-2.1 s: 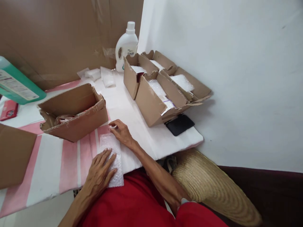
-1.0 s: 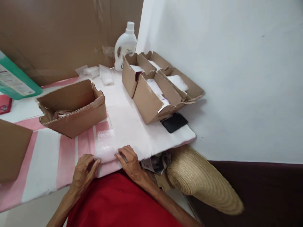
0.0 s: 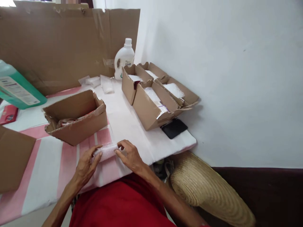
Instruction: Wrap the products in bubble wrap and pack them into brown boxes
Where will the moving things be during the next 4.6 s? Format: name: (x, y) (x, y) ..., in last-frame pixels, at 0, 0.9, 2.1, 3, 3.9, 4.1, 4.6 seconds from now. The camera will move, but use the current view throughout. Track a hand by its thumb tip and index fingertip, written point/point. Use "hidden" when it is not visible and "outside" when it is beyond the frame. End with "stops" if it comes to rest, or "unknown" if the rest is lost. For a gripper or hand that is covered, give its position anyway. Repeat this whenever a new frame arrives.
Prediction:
bubble wrap sheet: (107, 151) (109, 151) (85, 121) (137, 112) stops
open brown cardboard box: (77, 119) (77, 119) (77, 119) (91, 120) (136, 114) (138, 111) (137, 110)
left hand: (101, 153)/(101, 147) (108, 158)/(108, 143) (78, 121)/(80, 120) (72, 138)/(74, 129) (115, 102)/(120, 100) (118, 100)/(123, 98) (104, 131)/(105, 127)
right hand: (117, 150)/(116, 149) (110, 157)/(108, 142) (84, 119)/(87, 119) (109, 133)/(113, 115) (133, 149)/(145, 132) (136, 146)/(147, 129) (126, 160)/(124, 150)

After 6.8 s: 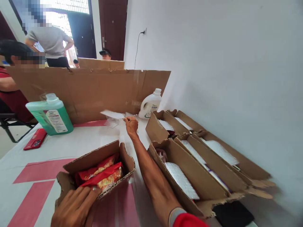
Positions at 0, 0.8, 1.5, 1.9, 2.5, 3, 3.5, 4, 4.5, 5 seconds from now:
bubble wrap sheet: (113, 115) outside outside outside outside outside outside outside outside outside
right hand: (126, 115)/(125, 119) outside outside outside outside/(105, 208) outside outside outside outside outside

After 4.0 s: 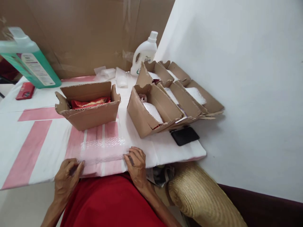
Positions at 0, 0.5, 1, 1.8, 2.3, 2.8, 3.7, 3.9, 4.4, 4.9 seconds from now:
bubble wrap sheet: (103, 154) (102, 153) (103, 151) (104, 151) (107, 157) (110, 159) (109, 151) (106, 152) (111, 149) (112, 154)
left hand: (83, 164)/(80, 166) (83, 162)/(79, 160) (87, 169)/(94, 161) (91, 168)/(97, 162) (89, 172)/(97, 166) (89, 173)/(98, 167) (93, 172)/(98, 165) (94, 171)/(99, 165) (104, 172)/(108, 168) (99, 165)/(106, 162)
right hand: (127, 154)/(125, 157) (126, 151)/(127, 157) (126, 146)/(128, 151) (124, 151)/(127, 149) (123, 149)/(128, 151) (127, 147)/(127, 148) (122, 135)/(124, 139) (124, 133)/(124, 134) (106, 169)/(106, 171) (121, 166)/(119, 168)

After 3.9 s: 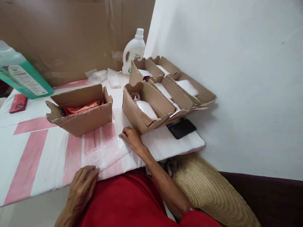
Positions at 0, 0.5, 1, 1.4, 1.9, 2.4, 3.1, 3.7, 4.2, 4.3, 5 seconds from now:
bubble wrap sheet: (105, 155) (110, 152) (111, 157) (112, 158) (113, 168) (113, 165) (111, 153) (109, 152) (110, 147) (109, 145) (102, 129)
left hand: (95, 176)/(99, 170) (104, 176)/(108, 171) (98, 170)/(106, 165) (103, 170)/(108, 168) (100, 178)/(110, 176) (101, 176)/(109, 175) (107, 160)/(105, 152) (112, 169)/(115, 160) (104, 148)/(103, 140) (104, 146)/(101, 137) (88, 138)/(99, 130)
right hand: (121, 134)/(122, 135) (107, 172)/(107, 174) (121, 168)/(119, 170) (127, 170)/(123, 170) (113, 141)/(117, 143) (116, 140)/(118, 142) (117, 140)/(118, 141) (118, 168)/(117, 161) (118, 141)/(117, 140) (116, 139)/(116, 137) (107, 131)/(105, 134)

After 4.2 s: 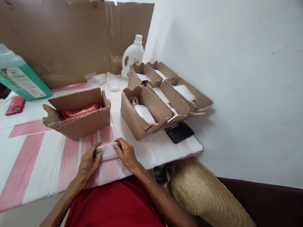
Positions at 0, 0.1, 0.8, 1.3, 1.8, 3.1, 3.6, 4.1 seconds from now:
open brown box with red packets: (79, 115) (79, 115) (79, 115) (79, 115) (79, 115) (76, 118) (103, 43) (127, 72)
bubble wrap sheet: (107, 151) (106, 149) (99, 133) (79, 103) (81, 108) (82, 112) stops
left hand: (101, 152)/(101, 144) (101, 150)/(99, 141) (84, 142)/(95, 135) (75, 106)/(80, 105) (75, 113)/(77, 110) (66, 103)/(71, 104) (68, 30)/(83, 39) (108, 58)/(115, 64)
right hand: (115, 145)/(114, 144) (114, 142)/(113, 140) (104, 136)/(102, 139) (83, 103)/(84, 107) (86, 106)/(88, 105) (97, 141)/(105, 110) unknown

